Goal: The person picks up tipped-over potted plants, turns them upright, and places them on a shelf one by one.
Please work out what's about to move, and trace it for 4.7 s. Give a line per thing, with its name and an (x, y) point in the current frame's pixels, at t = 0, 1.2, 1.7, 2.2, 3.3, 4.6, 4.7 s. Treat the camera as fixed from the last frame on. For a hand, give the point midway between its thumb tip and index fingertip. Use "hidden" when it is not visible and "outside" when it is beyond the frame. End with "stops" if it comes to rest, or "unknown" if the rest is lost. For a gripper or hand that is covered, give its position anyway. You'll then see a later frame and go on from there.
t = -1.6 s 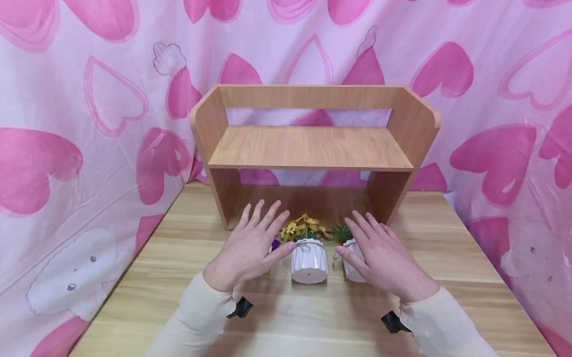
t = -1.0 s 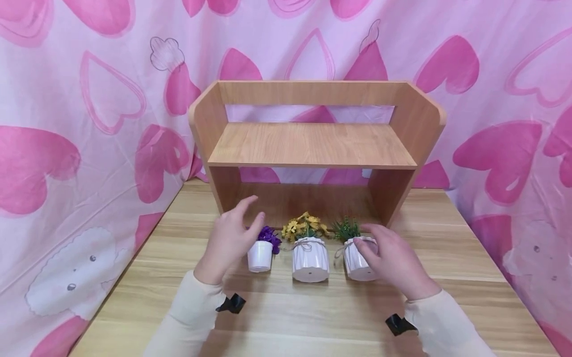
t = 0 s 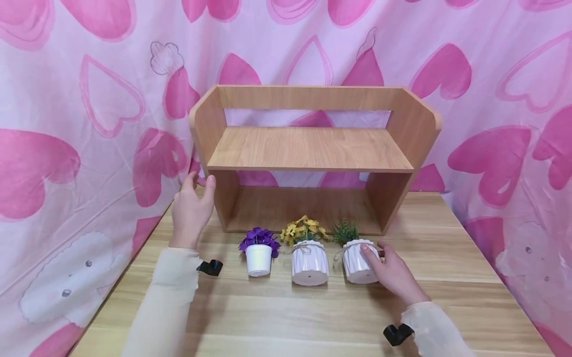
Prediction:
left hand: (202, 173) (207, 162) stops
right hand: (374, 245) (368, 253) (370, 257) (370, 261) (368, 264) (365, 257) (366, 254)

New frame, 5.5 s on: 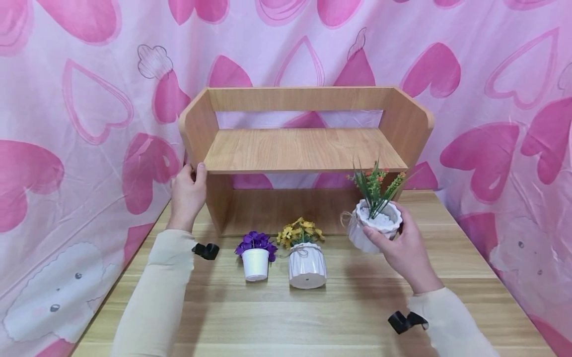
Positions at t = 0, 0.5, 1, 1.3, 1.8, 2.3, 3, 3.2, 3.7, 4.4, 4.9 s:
green plant with orange buds in white ribbed pot: (374, 214) (379, 187) (381, 158) (376, 149) (373, 137) (370, 131) stops
right hand: (379, 216) (384, 185) (387, 153) (381, 145) (379, 134) (375, 129) (393, 144) (391, 153) (377, 173) (356, 210) (342, 231)

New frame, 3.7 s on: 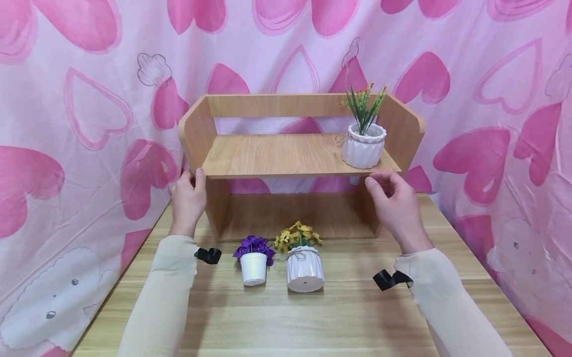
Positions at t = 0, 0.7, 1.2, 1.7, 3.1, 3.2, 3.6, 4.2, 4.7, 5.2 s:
right hand: (371, 176) (351, 213) (338, 234) (327, 248) (308, 266) (309, 266) (314, 262) (317, 262) (314, 270) (314, 273)

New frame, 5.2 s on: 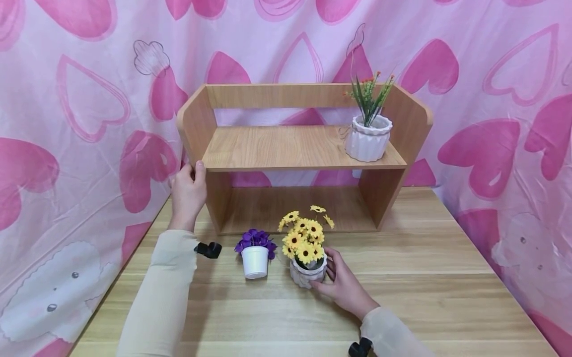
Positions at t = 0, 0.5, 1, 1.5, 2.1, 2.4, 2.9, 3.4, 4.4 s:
yellow flowers in white ribbed pot: (307, 251) (307, 251) (307, 251) (307, 251) (312, 245) (313, 237) (320, 214) (323, 181) (313, 136)
right hand: (316, 268) (312, 264) (310, 263) (311, 263) (316, 258) (319, 251) (325, 226) (327, 193) (315, 146)

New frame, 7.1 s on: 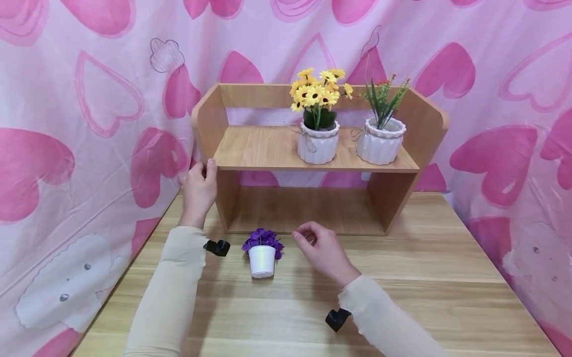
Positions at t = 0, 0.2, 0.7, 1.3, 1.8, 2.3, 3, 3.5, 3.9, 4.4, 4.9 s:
purple flowers in small white pot: (262, 253) (262, 253) (262, 253) (261, 252) (258, 252) (259, 250) (265, 248) (265, 253) (265, 253) (265, 254) (272, 236)
right hand: (295, 236) (288, 246) (275, 259) (267, 255) (261, 253) (264, 247) (267, 250) (268, 255) (269, 255) (265, 256) (272, 240)

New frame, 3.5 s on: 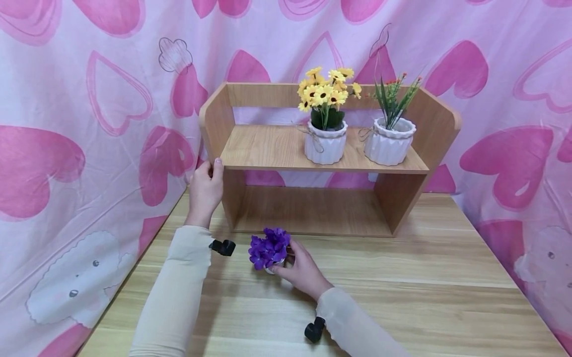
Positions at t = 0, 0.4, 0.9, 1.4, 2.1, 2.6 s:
purple flowers in small white pot: (271, 253) (271, 253) (271, 254) (278, 236) (272, 178) (263, 140)
right hand: (274, 255) (275, 256) (271, 256) (278, 240) (273, 177) (262, 141)

